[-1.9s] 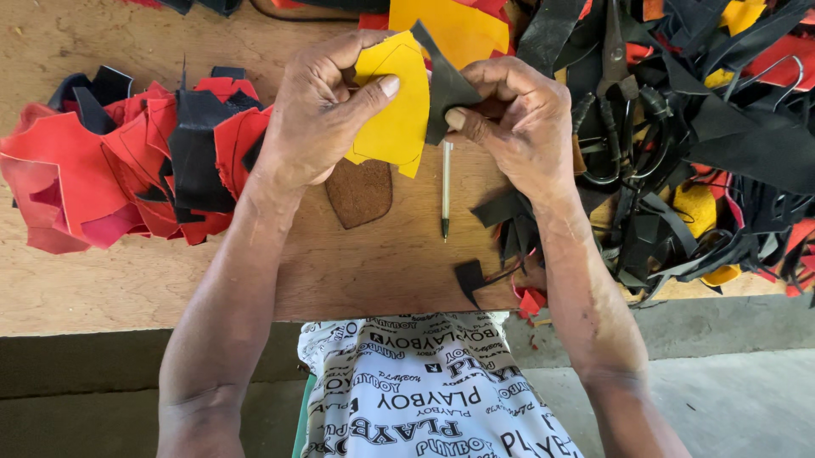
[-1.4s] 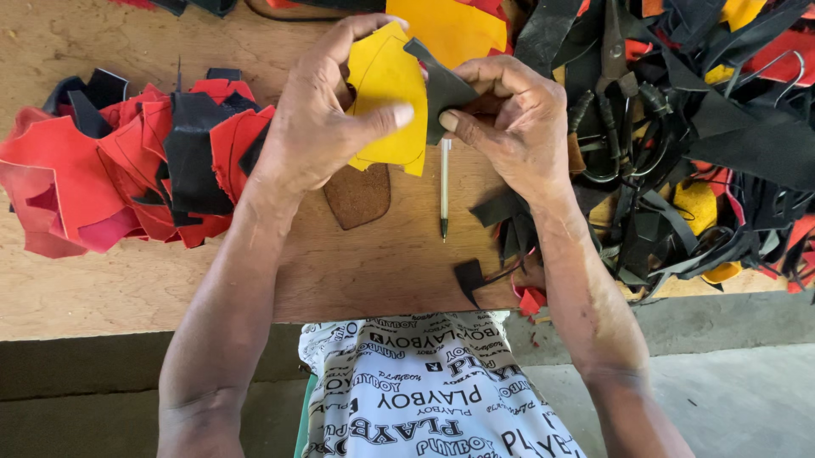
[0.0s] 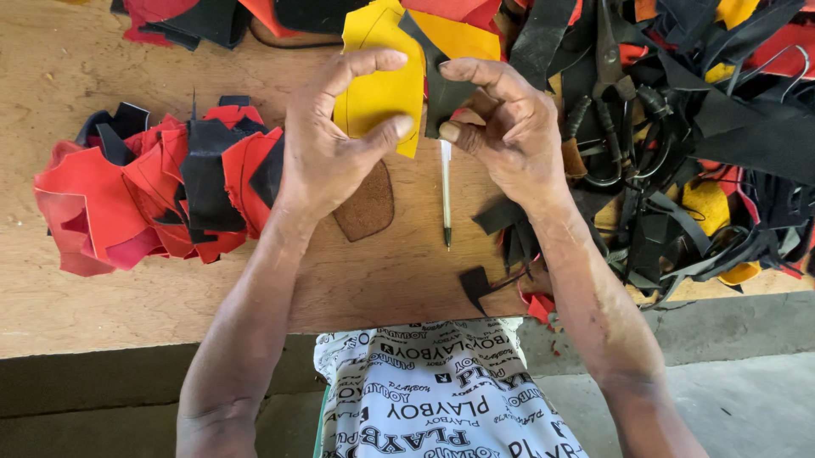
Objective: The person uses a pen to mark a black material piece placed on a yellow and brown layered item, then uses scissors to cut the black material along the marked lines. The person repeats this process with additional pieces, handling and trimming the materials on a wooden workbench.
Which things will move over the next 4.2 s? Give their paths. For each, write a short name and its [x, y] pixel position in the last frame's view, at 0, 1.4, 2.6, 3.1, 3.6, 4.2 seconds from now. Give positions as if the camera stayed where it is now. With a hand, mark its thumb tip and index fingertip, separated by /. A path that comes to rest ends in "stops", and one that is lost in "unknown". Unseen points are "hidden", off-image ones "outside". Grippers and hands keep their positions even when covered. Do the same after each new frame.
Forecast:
yellow leather piece: [382, 79] [387, 74] [390, 80] [408, 78] [452, 93] [450, 90]
black leather piece: [443, 79] [451, 69] [448, 78] [463, 81] [494, 102] [492, 104]
left hand: [404, 120]/[394, 64] [399, 123]/[400, 51] [407, 127]/[404, 52] [438, 135]/[425, 60] [471, 145]/[480, 80] [468, 147]/[477, 82]
right hand: [445, 129]/[452, 73] [449, 121]/[460, 62] [448, 123]/[455, 66] [472, 112]/[474, 68] [508, 85]/[502, 71] [508, 86]/[499, 72]

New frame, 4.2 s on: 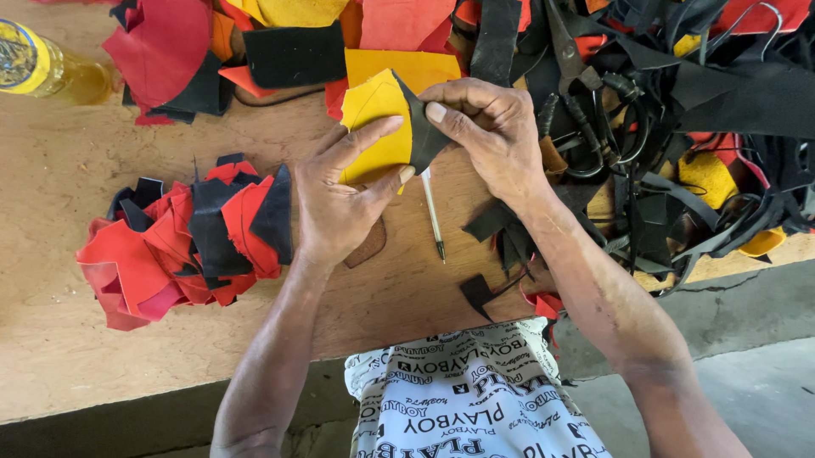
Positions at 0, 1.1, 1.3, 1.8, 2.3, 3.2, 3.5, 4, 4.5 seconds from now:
yellow leather piece: [377, 127] [379, 127] [377, 130] [371, 134] [368, 138] [360, 144] [273, 217] stops
black leather piece: [424, 130] [425, 132] [425, 134] [421, 137] [420, 138] [414, 142] [424, 151] [474, 123] [491, 55]
left hand: [407, 172]/[395, 118] [411, 174]/[397, 122] [408, 175]/[396, 124] [405, 179]/[392, 128] [402, 182]/[389, 131] [392, 181]/[384, 138] [347, 161]/[332, 148] [440, 128]/[439, 127] [475, 79]/[473, 62]
right hand: [435, 112]/[425, 100] [433, 117]/[425, 93] [432, 117]/[425, 96] [427, 118]/[418, 100] [428, 117]/[418, 102] [423, 133]/[412, 104] [413, 142]/[409, 108] [569, 140]/[594, 100] [629, 157]/[629, 122]

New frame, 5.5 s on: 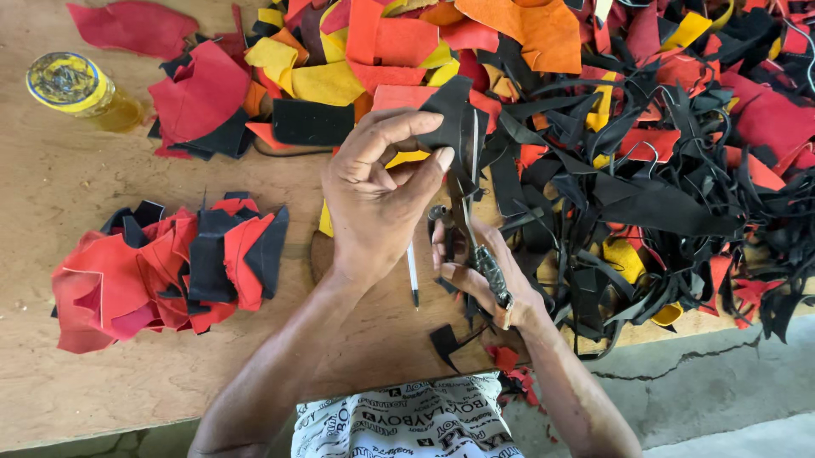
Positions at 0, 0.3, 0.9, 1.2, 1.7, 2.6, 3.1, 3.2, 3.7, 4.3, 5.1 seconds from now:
yellow leather piece: [326, 219] [326, 219] [326, 219] [326, 219] [326, 219] [326, 219] [326, 219] [326, 219] [326, 219] [326, 219] [391, 167]
black leather piece: [451, 117] [439, 120] [435, 119] [439, 119] [438, 124] [435, 129] [446, 132] [447, 133] [440, 165] [436, 177] [428, 165]
large metal scissors: [466, 223] [463, 220] [459, 217] [460, 216] [459, 219] [455, 221] [456, 228] [461, 225] [515, 189] stops
left hand: [445, 156]/[434, 121] [432, 163]/[422, 126] [431, 159]/[422, 122] [436, 159]/[426, 124] [438, 166]/[426, 131] [434, 170]/[421, 133] [446, 175]/[435, 141] [447, 171]/[436, 136] [426, 183]/[416, 153] [355, 235]/[328, 199] [391, 182]/[391, 153]
right hand: [438, 269]/[436, 242] [433, 263]/[436, 243] [435, 257]/[441, 247] [437, 251]/[444, 247] [439, 250]/[445, 248] [428, 258]/[439, 251] [427, 248]/[433, 259] [427, 249]/[433, 251] [508, 228]/[540, 208] [435, 183]/[434, 170] [429, 192]/[440, 162]

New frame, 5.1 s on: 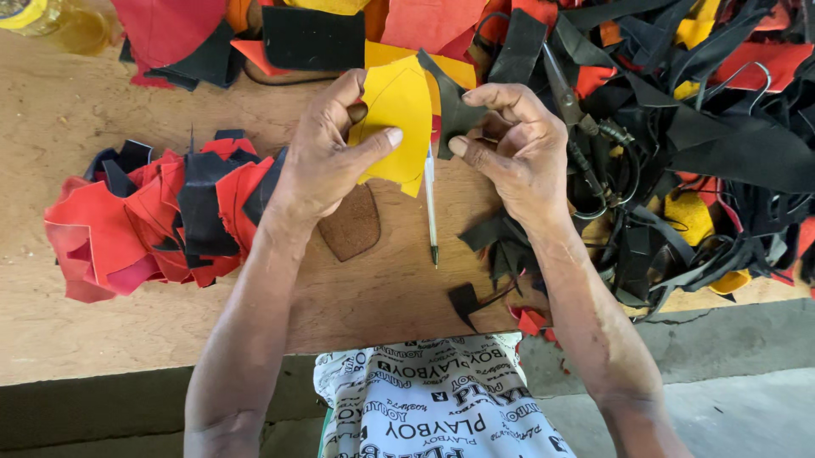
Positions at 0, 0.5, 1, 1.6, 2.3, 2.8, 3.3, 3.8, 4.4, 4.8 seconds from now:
yellow leather piece: [395, 122] [363, 128] [357, 133] [349, 132] [342, 133] [346, 136] [345, 139] [347, 141] [351, 144] [344, 163]
black leather piece: [453, 107] [430, 113] [425, 118] [424, 114] [422, 120] [422, 127] [419, 126] [419, 129] [417, 129] [413, 137]
left hand: [401, 133]/[402, 91] [384, 119]/[367, 57] [378, 125]/[380, 71] [377, 133]/[362, 56] [375, 122]/[367, 71] [375, 121]/[365, 68] [376, 125]/[359, 59] [374, 126]/[351, 62] [376, 127]/[354, 65] [375, 133]/[348, 62]
right hand: [453, 145]/[470, 103] [433, 155]/[444, 105] [429, 159]/[438, 108] [431, 158]/[439, 105] [431, 164]/[435, 110] [430, 166]/[435, 115] [428, 165]/[434, 117] [429, 164]/[433, 118] [423, 167]/[429, 120] [418, 174]/[424, 125]

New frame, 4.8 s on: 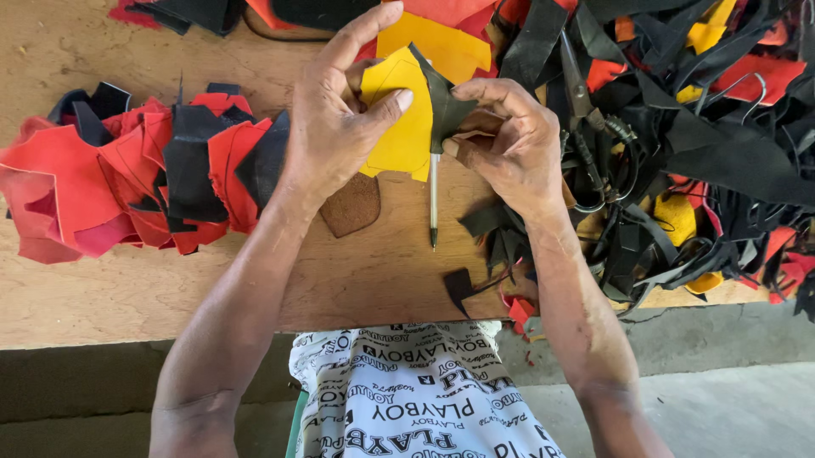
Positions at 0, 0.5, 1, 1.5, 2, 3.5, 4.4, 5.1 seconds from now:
yellow leather piece: [399, 113] [380, 120] [386, 127] [467, 142] [490, 150] [314, 56] [381, 90] [377, 88]
black leather piece: [446, 104] [428, 112] [431, 117] [535, 116] [544, 166] hidden hidden hidden
brown leather template: [352, 205] [352, 205] [352, 205] [352, 205] [352, 205] [437, 134] [415, 111] [416, 115]
left hand: [406, 95]/[388, 11] [403, 89]/[381, 22] [405, 94]/[397, 39] [475, 126]/[480, 54] [502, 121]/[506, 97] [288, 43]/[292, 15] [341, 67]/[386, 64] [336, 74]/[386, 61]
right hand: [445, 145]/[459, 92] [429, 154]/[440, 104] [433, 147]/[441, 109] [538, 137]/[552, 111] [554, 174]/[544, 153] [427, 116]/[436, 60] [419, 98]/[431, 47] [417, 102]/[428, 46]

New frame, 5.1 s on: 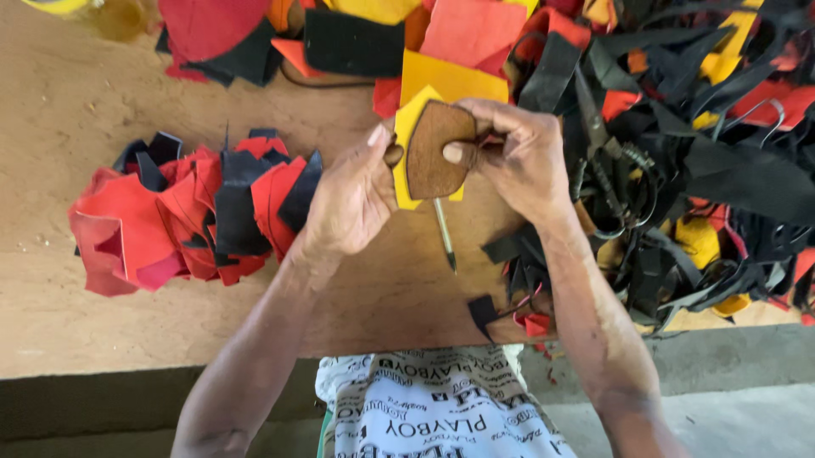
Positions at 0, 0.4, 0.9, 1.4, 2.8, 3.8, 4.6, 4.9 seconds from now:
yellow leather piece: [410, 142] [408, 139] [404, 147] [403, 148] [470, 171] [595, 156] [595, 63] [614, 63]
black leather piece: hidden hidden hidden hidden hidden hidden [696, 160] [737, 162]
large metal scissors: [602, 150] [602, 150] [602, 150] [602, 150] [602, 150] [719, 137] outside outside
brown leather template: [439, 150] [439, 147] [439, 152] [434, 149] [462, 202] [548, 192] [554, 90] [561, 100]
left hand: [375, 133]/[418, 117] [374, 138]/[412, 114] [369, 136]/[416, 120] [367, 133]/[416, 118] [481, 201]/[482, 146] [602, 178]/[615, 151] [610, 82]/[616, 46] [626, 90]/[636, 54]
right hand: [446, 153]/[456, 104] [442, 148]/[450, 100] [443, 154]/[447, 106] [436, 152]/[445, 109] [500, 174]/[513, 164] [718, 186]/[794, 127] [682, 228]/[696, 203] [726, 227]/[737, 207]

